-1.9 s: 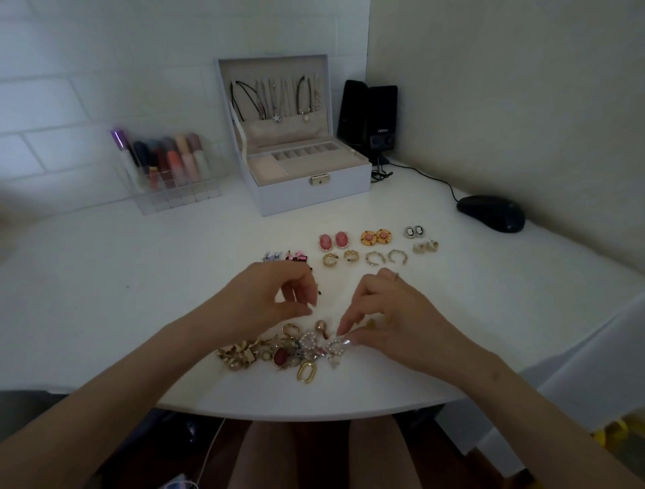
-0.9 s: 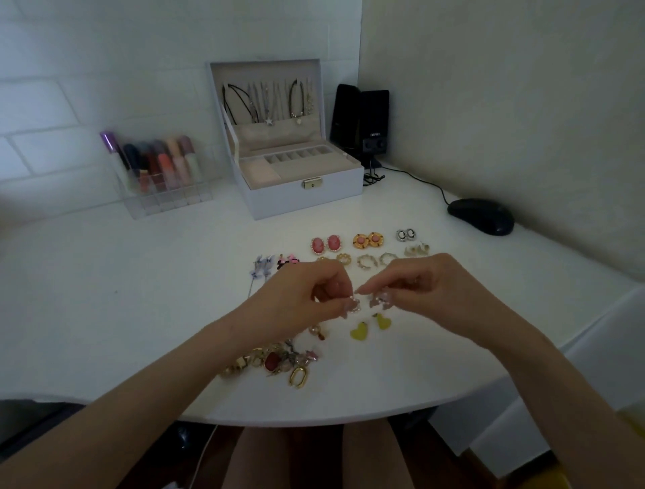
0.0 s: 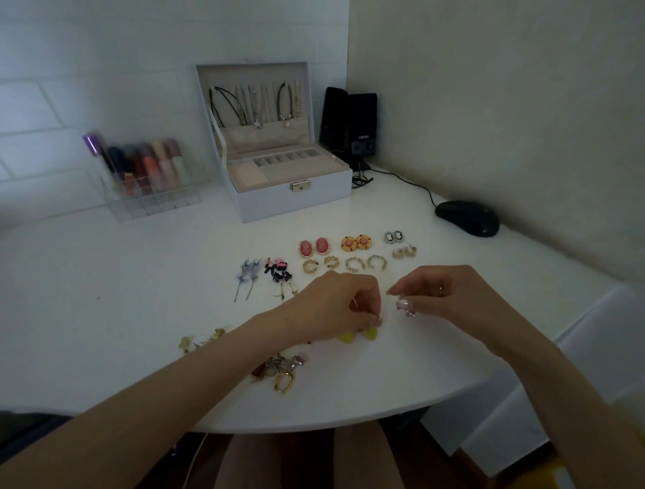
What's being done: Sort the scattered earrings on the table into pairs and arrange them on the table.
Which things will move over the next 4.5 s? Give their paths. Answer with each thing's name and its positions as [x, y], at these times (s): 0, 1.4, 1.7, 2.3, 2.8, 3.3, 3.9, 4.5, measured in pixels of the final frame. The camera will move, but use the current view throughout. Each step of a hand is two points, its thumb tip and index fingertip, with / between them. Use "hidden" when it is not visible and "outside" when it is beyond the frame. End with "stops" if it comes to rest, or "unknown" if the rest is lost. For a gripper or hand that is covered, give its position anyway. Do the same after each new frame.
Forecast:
pearl heart earring: hidden [233, 310] [236, 309] [241, 306] [246, 306] hidden hidden [243, 307]
pearl heart earring: [407, 308] [261, 306] [259, 305] [255, 304] [260, 302] stops
gold oval hoop earring: [284, 382] [284, 382] [284, 382] [284, 382] [284, 382] [284, 383] [289, 368] [393, 326]
gold oval hoop earring: [270, 339] [270, 339] [270, 339] [270, 339] [270, 336] hidden hidden [410, 319]
left hand: [381, 318]/[378, 314] [240, 307]/[239, 299] [234, 305]/[243, 294] [247, 299]/[242, 292] [250, 296]/[243, 286] [289, 391]/[284, 372] [301, 376]/[291, 360] [402, 319]/[385, 316]
right hand: [397, 306]/[389, 295] [260, 296]/[246, 293] [262, 292]/[247, 290] [265, 295]/[253, 290] [272, 336]/[254, 333] [274, 330]/[275, 323] [325, 301]/[327, 297] [406, 319]/[399, 315]

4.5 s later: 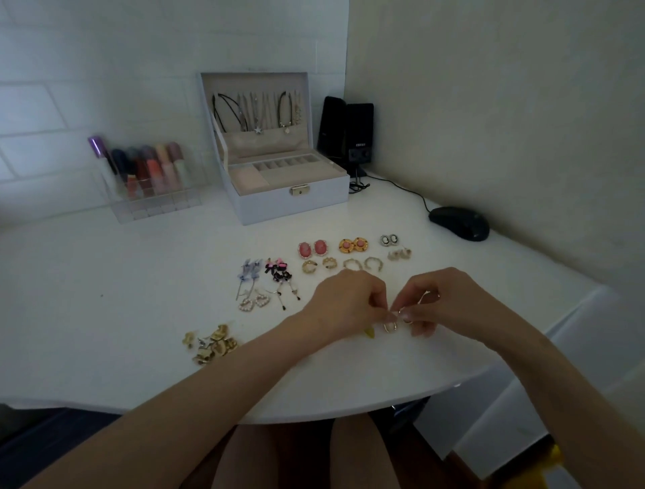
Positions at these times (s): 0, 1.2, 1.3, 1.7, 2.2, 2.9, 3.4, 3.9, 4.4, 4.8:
silver star earring: [301, 356] [301, 356] [301, 356] [301, 357] [312, 346] [308, 342] [288, 342] [318, 324] [413, 304] [426, 303]
left hand: [398, 317]/[382, 314] [349, 305]/[345, 297] [330, 308]/[327, 303] [252, 308]/[257, 307] [235, 324]/[235, 323] [217, 315]/[214, 323] [196, 340]/[196, 334] [227, 316]/[223, 317] [396, 301]/[388, 300] [422, 301]/[414, 298]
right hand: [402, 317]/[395, 313] [355, 330]/[356, 319] [330, 338]/[330, 330] [295, 360]/[296, 352] [308, 351]/[300, 350] [311, 338]/[296, 338] [290, 345]/[269, 333] [317, 331]/[309, 320] [413, 310]/[409, 290] [425, 304]/[421, 285]

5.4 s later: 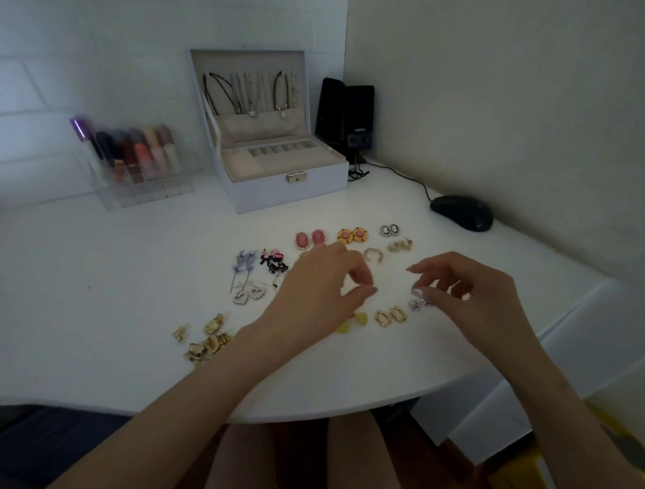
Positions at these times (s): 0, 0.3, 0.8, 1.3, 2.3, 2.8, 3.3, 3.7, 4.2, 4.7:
gold ball earring: [298, 324] [298, 324] [295, 323] [269, 313] [221, 256] stops
gold ball earring: [204, 366] [204, 366] [204, 366] [204, 368] [211, 260] [208, 262] stops
pink stone gold earring: [214, 325] [214, 325] [214, 325] [214, 325] [214, 325] [214, 325] [213, 325] [212, 317] [247, 305] [275, 297]
left hand: [378, 283]/[373, 282] [293, 286]/[292, 286] [216, 301]/[216, 302] [214, 389]/[211, 362] [215, 268]/[213, 253] [209, 266]/[207, 253] [194, 369]/[196, 332] [193, 371]/[197, 345] [213, 347]/[215, 327] [233, 325]/[237, 321]
right hand: [414, 289]/[409, 272] [326, 312]/[318, 301] [280, 325]/[278, 317] [258, 320]/[252, 312] [223, 262]/[217, 252] [217, 267]/[212, 251] [217, 330]/[204, 319] [212, 316]/[220, 309] [249, 300]/[237, 300] [268, 289]/[266, 290]

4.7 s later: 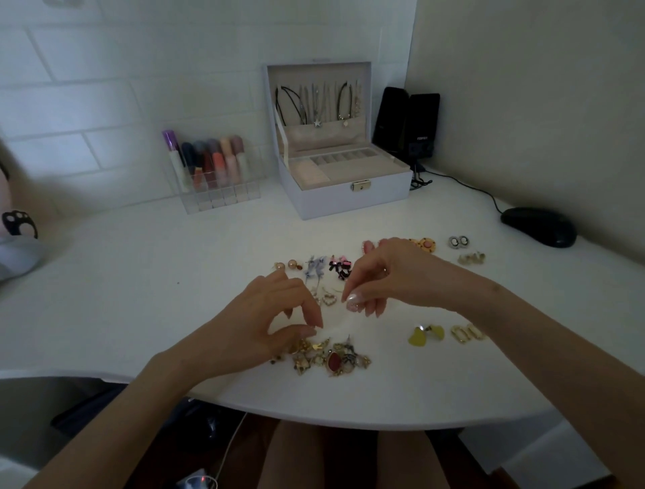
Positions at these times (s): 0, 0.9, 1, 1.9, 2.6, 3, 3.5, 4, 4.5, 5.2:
pink stone gold earring: [354, 305] [357, 318] [353, 320] [344, 321] [341, 317] [330, 304] [295, 280] [289, 285] [293, 280] [293, 281]
pink stone gold earring: hidden hidden hidden hidden [309, 342] [293, 309] [275, 278] [268, 279] [280, 279] [279, 281]
left hand: [320, 329]/[320, 325] [304, 333]/[304, 325] [308, 347]/[307, 332] [302, 385]/[306, 355] [318, 360]/[314, 339] [297, 312]/[294, 305] [277, 276]/[266, 280] [267, 276]/[261, 271] [281, 278]/[278, 277] [251, 303]/[242, 307]
right hand: [347, 296]/[344, 297] [347, 316]/[347, 311] [344, 317]/[343, 312] [334, 321]/[334, 315] [330, 317]/[330, 313] [323, 302]/[323, 299] [294, 275]/[287, 270] [287, 277]/[281, 268] [294, 277]/[285, 269] [284, 348]/[263, 341]

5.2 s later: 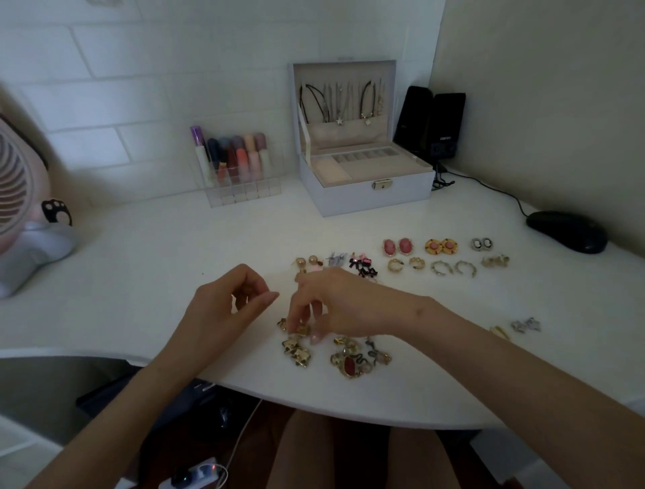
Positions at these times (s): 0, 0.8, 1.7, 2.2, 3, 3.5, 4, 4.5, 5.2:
dark red stone earring: [350, 366] [346, 364] [310, 314] [296, 294] hidden hidden hidden hidden hidden
dark red stone earring: [301, 329] [332, 304] [321, 286] [310, 292] hidden hidden hidden hidden hidden
small gold stud earring: [345, 340] [345, 340] [345, 340] [345, 340] [345, 339] [342, 301] hidden hidden hidden
crystal cluster earring: hidden hidden hidden hidden hidden [352, 345] [349, 353] [358, 340] [394, 315]
crystal cluster earring: hidden hidden [335, 350] [335, 350] [335, 350] [335, 350] [335, 350] [339, 352] [372, 325]
left hand: [274, 295]/[265, 299] [378, 374]/[336, 364] [301, 304]/[284, 298] [301, 295]/[297, 290] [325, 320]/[316, 317] [350, 317]/[344, 292] [319, 322]/[320, 320] [349, 360]/[336, 342] [379, 316]/[376, 310]
right hand: [305, 341]/[285, 332] [331, 300]/[318, 300] [320, 291]/[317, 280] [308, 287]/[304, 281] [340, 336]/[339, 332] [334, 305]/[340, 305] [339, 351]/[340, 346] [348, 336]/[350, 335] [387, 308]/[386, 307]

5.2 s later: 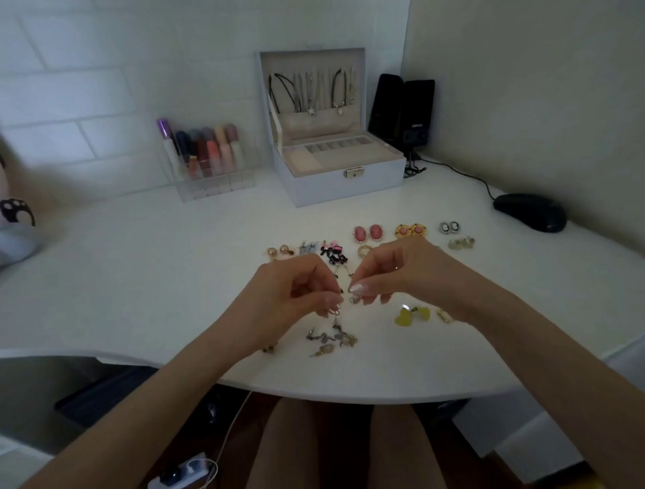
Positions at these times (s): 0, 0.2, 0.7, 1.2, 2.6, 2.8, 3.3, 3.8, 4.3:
crystal cluster earring: [356, 297] [394, 297] [456, 357] [441, 340] hidden hidden hidden hidden [436, 340]
crystal cluster earring: [336, 309] [371, 316] [429, 363] [423, 342] hidden hidden hidden [420, 339] [420, 339]
dark snake earring: [321, 337] hidden hidden hidden [326, 338] [321, 337] [300, 319] [303, 312] hidden
dark snake earring: [339, 333] hidden hidden hidden [340, 332] [343, 332] [332, 321] [326, 303] hidden
left hand: [342, 299]/[339, 294] [375, 317]/[374, 309] [433, 360]/[431, 354] [425, 338]/[424, 333] [325, 329]/[317, 324] [323, 325]/[313, 324] [306, 302]/[302, 305] [316, 294]/[308, 294] [339, 346]/[328, 329]
right hand: [349, 291]/[349, 290] [390, 294]/[390, 290] [447, 349]/[445, 347] [431, 332]/[431, 331] [324, 314]/[327, 313] [327, 313]/[332, 312] [312, 303]/[316, 303] [315, 282]/[316, 284] [346, 345]/[337, 330]

